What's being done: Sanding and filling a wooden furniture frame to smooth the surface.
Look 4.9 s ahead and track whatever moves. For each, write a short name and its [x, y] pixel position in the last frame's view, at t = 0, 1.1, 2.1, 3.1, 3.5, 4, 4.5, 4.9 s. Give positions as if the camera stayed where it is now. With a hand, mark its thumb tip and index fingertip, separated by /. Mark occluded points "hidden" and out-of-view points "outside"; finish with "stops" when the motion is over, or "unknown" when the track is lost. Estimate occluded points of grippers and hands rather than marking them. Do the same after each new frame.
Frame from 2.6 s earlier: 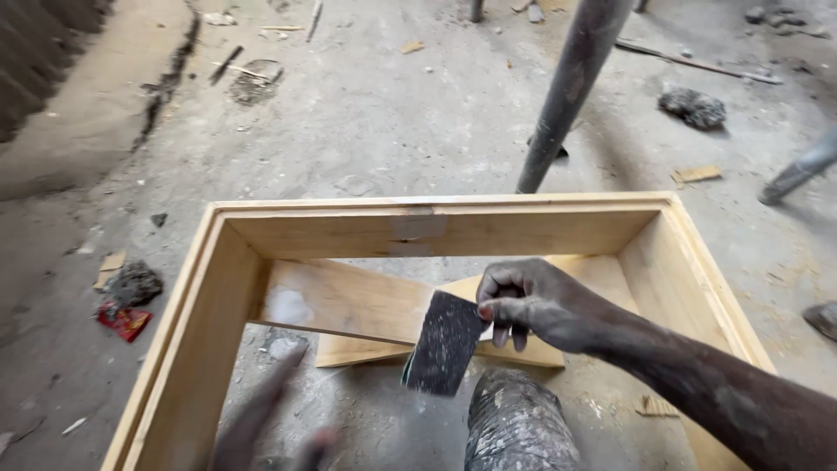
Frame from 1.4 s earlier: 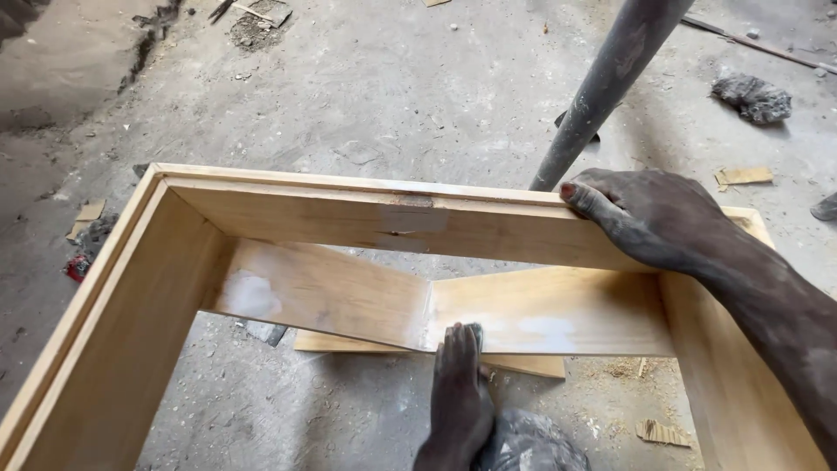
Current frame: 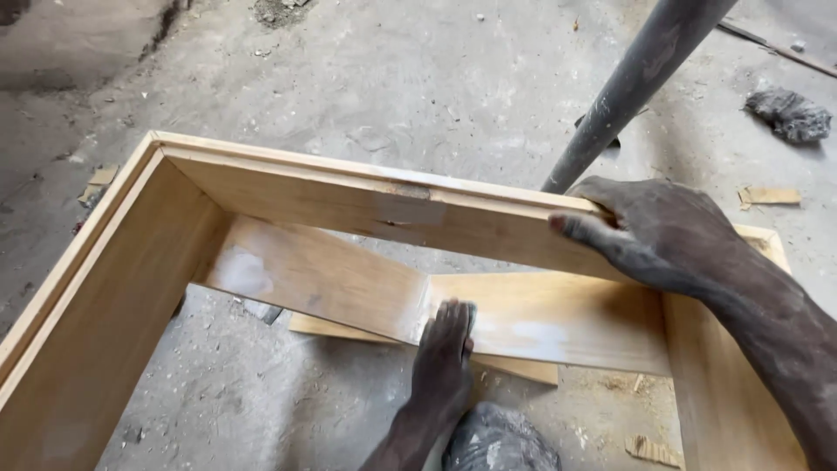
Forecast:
dark folded sandpaper: [462, 314] [450, 298] [446, 312] [481, 311] [471, 325] [499, 314] [557, 310] [562, 319]
left hand: [460, 344]/[465, 304] [453, 342]/[457, 296] [450, 354]/[451, 308] [488, 345]/[494, 302] [487, 369]/[490, 321] [518, 362]/[527, 312] [528, 360]/[568, 309] [566, 377]/[565, 315]
right hand: [563, 216]/[577, 204] [554, 236]/[587, 216] [550, 236]/[584, 212] [550, 236]/[577, 204] [547, 236]/[577, 216] [539, 233]/[582, 220] [532, 236]/[578, 216] [528, 233]/[574, 212]

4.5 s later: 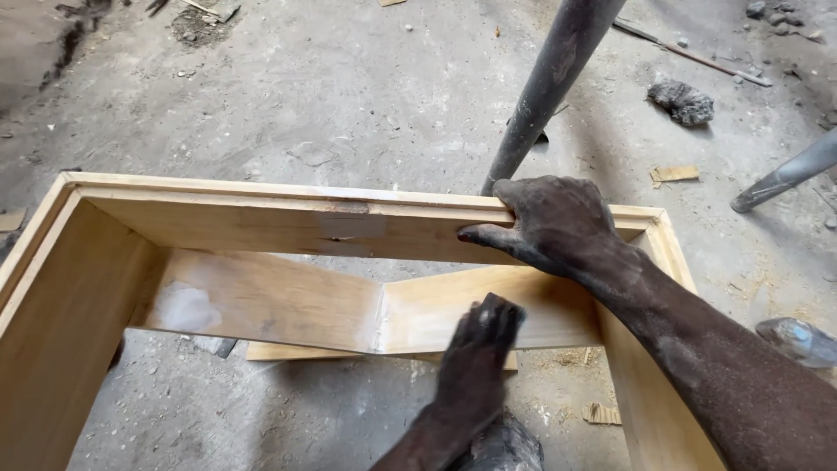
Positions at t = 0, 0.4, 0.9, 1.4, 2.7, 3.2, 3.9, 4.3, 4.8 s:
dark folded sandpaper: [504, 311] [508, 320] [441, 327] [530, 312] [438, 329] [481, 326] [404, 327] [350, 350] outside
left hand: [483, 363]/[512, 310] [518, 375]/[510, 316] [463, 376]/[475, 324] [498, 374]/[525, 309] [447, 376]/[467, 325] [477, 378]/[496, 317] [406, 371]/[414, 318] [344, 405]/[348, 339] outside
right hand: [468, 245]/[509, 222] [463, 244]/[505, 220] [462, 245]/[508, 224] [462, 245]/[512, 226] [459, 244]/[511, 227] [455, 245]/[495, 215] [455, 242]/[499, 215] [460, 241]/[495, 211] outside/[279, 465]

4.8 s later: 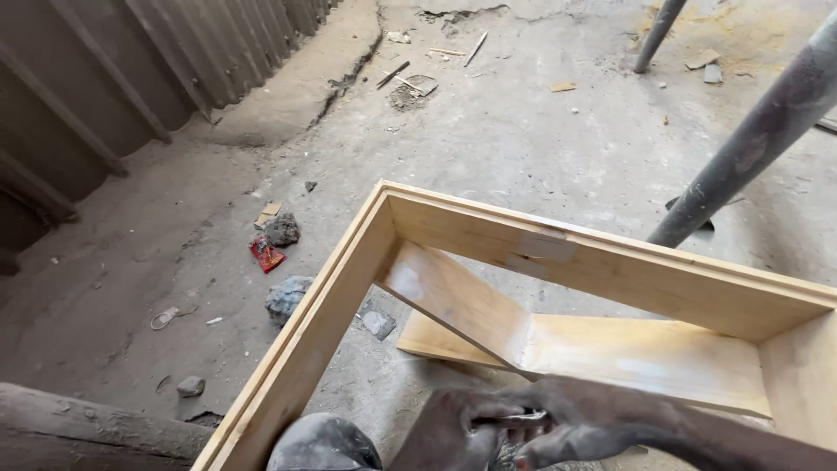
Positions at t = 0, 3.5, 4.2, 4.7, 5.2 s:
dark folded sandpaper: [504, 421] [415, 292] [416, 298] [435, 312] [398, 273]
right hand: [517, 453]/[486, 403] [400, 318]/[409, 279] [406, 334]/[411, 289] [431, 358]/[428, 306] [409, 311]/[401, 270]

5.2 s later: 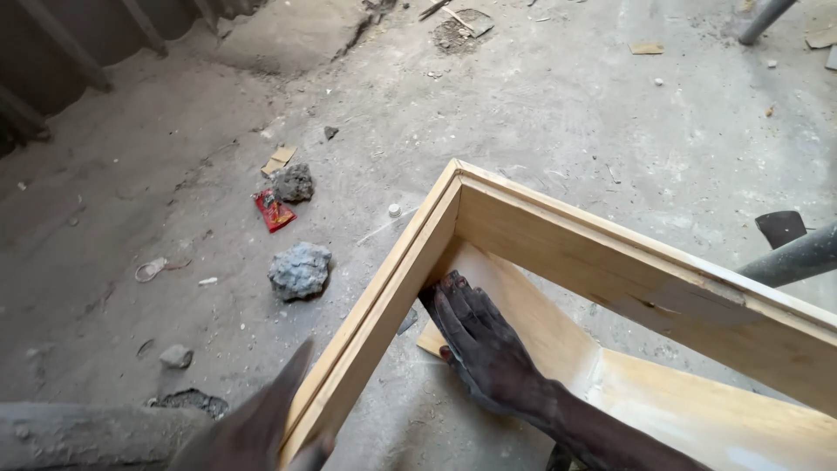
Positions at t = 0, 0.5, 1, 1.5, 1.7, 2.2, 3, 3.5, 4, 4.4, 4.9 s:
dark folded sandpaper: [435, 297] [438, 282] [458, 320] [482, 337] [436, 290] [456, 302] [441, 285] [447, 285] [464, 298] [453, 289] [472, 307]
left hand: [340, 416]/[318, 341] [338, 430]/[338, 357] [357, 411]/[339, 354] [349, 411]/[335, 361] [338, 418]/[331, 363] [334, 424]/[319, 360] [334, 404]/[315, 344] [422, 288]/[394, 243] [407, 238]/[405, 251] [404, 240]/[406, 245] [424, 299]/[405, 255]
right hand: [445, 350]/[441, 296] [456, 342]/[444, 289] [476, 365]/[458, 322] [490, 375]/[472, 328] [457, 347]/[443, 296] [470, 342]/[446, 297] [463, 341]/[443, 292] [467, 336]/[450, 287] [477, 339]/[463, 289] [466, 341]/[459, 291] [495, 353]/[479, 305]

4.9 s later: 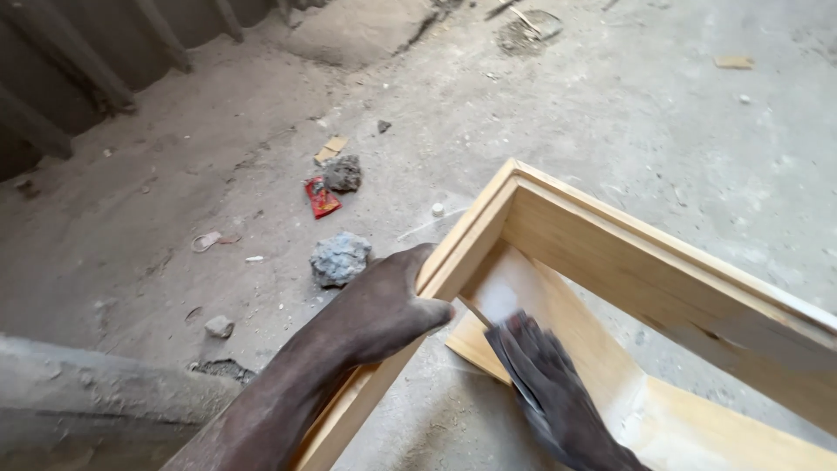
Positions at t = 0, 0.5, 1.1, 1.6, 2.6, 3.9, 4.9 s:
dark folded sandpaper: [504, 332] [510, 349] [484, 297] [477, 285] [490, 325] [500, 338] [495, 266]
left hand: [454, 323]/[439, 271] [432, 327]/[434, 257] [426, 324]/[427, 260] [430, 319]/[429, 257] [432, 314]/[435, 251] [428, 316]/[432, 262] [438, 319]/[438, 266]
right hand: [523, 385]/[511, 331] [516, 370]/[492, 317] [499, 356]/[488, 302] [478, 336]/[488, 277] [485, 375]/[501, 316] [491, 371]/[503, 320] [480, 318]/[499, 271]

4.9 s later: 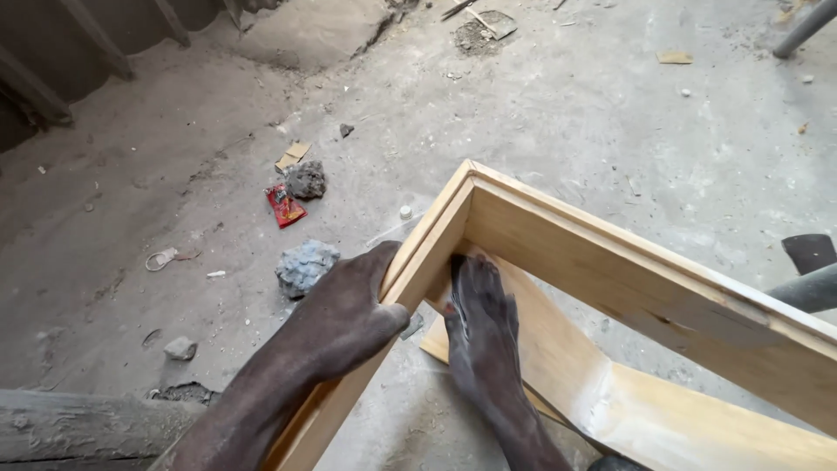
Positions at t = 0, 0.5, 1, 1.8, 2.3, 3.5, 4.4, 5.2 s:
dark folded sandpaper: [462, 270] [462, 275] [459, 303] [458, 295] [467, 341] [464, 330] [470, 321] [462, 314]
left hand: [404, 327]/[404, 273] [396, 325]/[399, 266] [396, 329]/[395, 264] [395, 323]/[395, 258] [402, 330]/[399, 262] [401, 321]/[403, 264] [400, 325]/[404, 269] [401, 329]/[405, 271]
right hand: [450, 322]/[467, 274] [446, 316]/[468, 273] [446, 350]/[469, 298] [454, 350]/[467, 291] [467, 390]/[473, 328] [467, 378]/[472, 320] [462, 362]/[473, 306] [450, 356]/[466, 299]

